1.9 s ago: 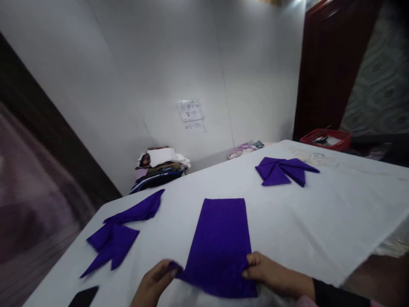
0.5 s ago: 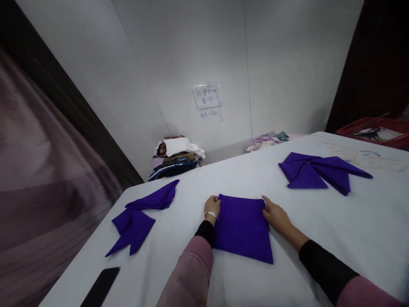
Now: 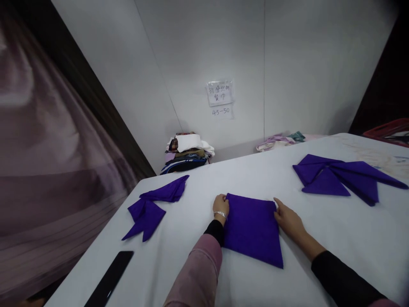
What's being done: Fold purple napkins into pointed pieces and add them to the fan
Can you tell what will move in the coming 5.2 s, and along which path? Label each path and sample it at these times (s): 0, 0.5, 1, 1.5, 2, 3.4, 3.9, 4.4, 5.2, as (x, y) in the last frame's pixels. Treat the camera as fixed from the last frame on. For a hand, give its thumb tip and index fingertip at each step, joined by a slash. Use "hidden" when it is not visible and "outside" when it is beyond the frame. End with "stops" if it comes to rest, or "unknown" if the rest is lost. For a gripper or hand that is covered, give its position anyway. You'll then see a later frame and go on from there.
purple cloth napkin: (251, 228) (252, 228) (252, 226) (252, 229) (252, 229) (252, 229) (252, 229) (255, 231) (254, 236)
left hand: (226, 200)/(227, 197) (225, 200)/(226, 197) (230, 212)/(231, 206) (237, 231)/(236, 218) (240, 232)/(237, 219) (241, 232)/(235, 215) (236, 227)/(229, 212) (237, 230)/(231, 214) (244, 246)/(233, 226)
right hand: (276, 212)/(274, 199) (276, 212)/(272, 202) (273, 211)/(269, 204) (239, 280)/(233, 241) (273, 298)/(261, 256) (254, 301)/(241, 260) (282, 211)/(281, 203) (262, 211)/(259, 201) (227, 215)/(223, 205)

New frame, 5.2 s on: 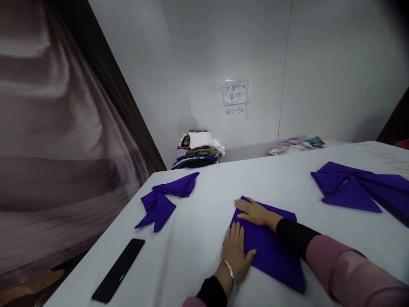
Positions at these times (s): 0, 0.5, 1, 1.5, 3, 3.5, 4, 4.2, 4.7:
purple cloth napkin: (267, 241) (266, 239) (266, 236) (265, 235) (267, 226) stops
left hand: (255, 250)/(243, 228) (255, 250)/(243, 227) (236, 220)/(233, 212) (234, 224)/(231, 217) (259, 243)/(252, 225) (256, 244)/(255, 226) (252, 239)/(247, 222) (252, 234)/(247, 218) (249, 230)/(249, 220)
right hand: (238, 216)/(233, 205) (246, 194)/(247, 189) (291, 213)/(291, 208) (286, 209)/(284, 209) (278, 236)/(275, 215) (251, 237)/(250, 215) (275, 230)/(274, 211) stops

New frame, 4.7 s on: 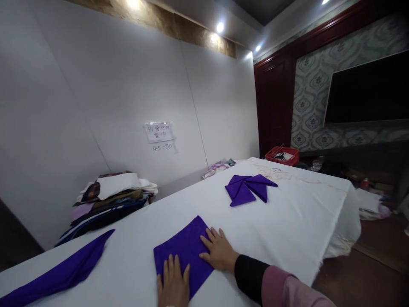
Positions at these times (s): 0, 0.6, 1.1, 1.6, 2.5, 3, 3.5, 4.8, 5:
left hand: (181, 276)/(183, 262) (172, 276)/(165, 262) (163, 277)/(164, 265) (171, 264)/(172, 254) (172, 265)/(166, 253) (176, 253)/(175, 244) (178, 249)/(169, 241) (178, 246)/(168, 240) (189, 266)/(175, 256)

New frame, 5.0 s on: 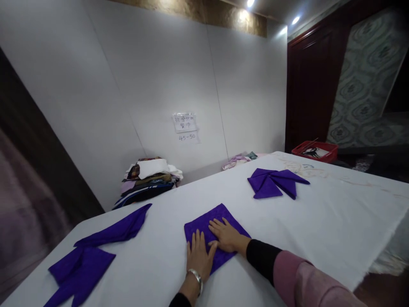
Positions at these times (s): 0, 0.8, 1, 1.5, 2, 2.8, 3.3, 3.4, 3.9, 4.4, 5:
purple cloth napkin: (214, 235) (214, 235) (214, 235) (214, 235) (214, 235) (214, 235) (218, 243) stops
left hand: (213, 242)/(201, 232) (215, 248)/(200, 237) (214, 249)/(201, 237) (215, 248)/(201, 237) (213, 245)/(201, 236) (198, 244)/(190, 238) (188, 237)/(187, 242) (187, 238)/(187, 243) (187, 241)/(184, 241) (182, 247)/(183, 249) (221, 267)/(220, 247)
right hand: (210, 243)/(207, 227) (235, 238)/(231, 222) (227, 236)/(226, 219) (224, 247)/(222, 229) (232, 258)/(226, 238) (228, 283)/(219, 262) (225, 276)/(216, 270) (225, 276)/(217, 270) (228, 276)/(219, 272) (232, 272)/(223, 274) (203, 282)/(199, 254)

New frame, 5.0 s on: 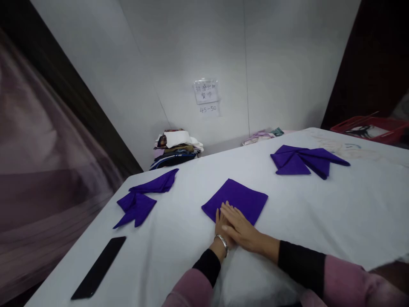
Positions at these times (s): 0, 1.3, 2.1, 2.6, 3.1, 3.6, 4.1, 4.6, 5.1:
purple cloth napkin: (235, 205) (236, 208) (236, 208) (238, 210) (240, 209) (241, 209) (241, 210) (237, 211) (236, 216)
left hand: (237, 222)/(237, 208) (237, 224)/(232, 207) (199, 218)/(203, 209) (203, 213)/(208, 210) (222, 237)/(228, 236) (212, 197)/(211, 192) (220, 187)/(218, 189) (209, 223)/(205, 210) (221, 247)/(214, 228)
right hand: (223, 228)/(219, 209) (240, 261)/(234, 229) (247, 255)/(237, 239) (246, 245)/(239, 247) (278, 228)/(270, 224) (266, 213)/(264, 201) (267, 217)/(262, 203) (253, 184)/(246, 180) (231, 260)/(219, 238)

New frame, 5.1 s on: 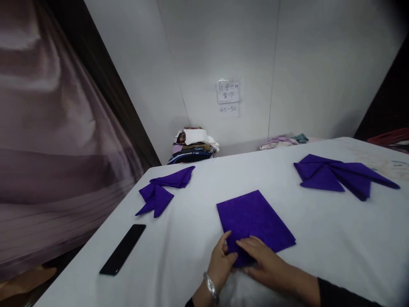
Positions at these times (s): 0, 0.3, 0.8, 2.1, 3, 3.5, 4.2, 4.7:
purple cloth napkin: (254, 224) (256, 232) (255, 232) (250, 231) (252, 230) (254, 230) (251, 226) (251, 226)
left hand: (238, 254)/(230, 231) (254, 263)/(246, 244) (231, 227)/(233, 231) (215, 239)/(214, 229) (234, 228)/(237, 219) (252, 225)/(249, 209) (254, 224)/(248, 209) (251, 221)/(248, 207)
right hand: (248, 269)/(236, 244) (265, 275)/(246, 261) (252, 222)/(246, 220) (251, 210)/(246, 199) (251, 211)/(246, 198) (238, 221)/(235, 205) (289, 225)/(286, 209) (301, 248)/(295, 232)

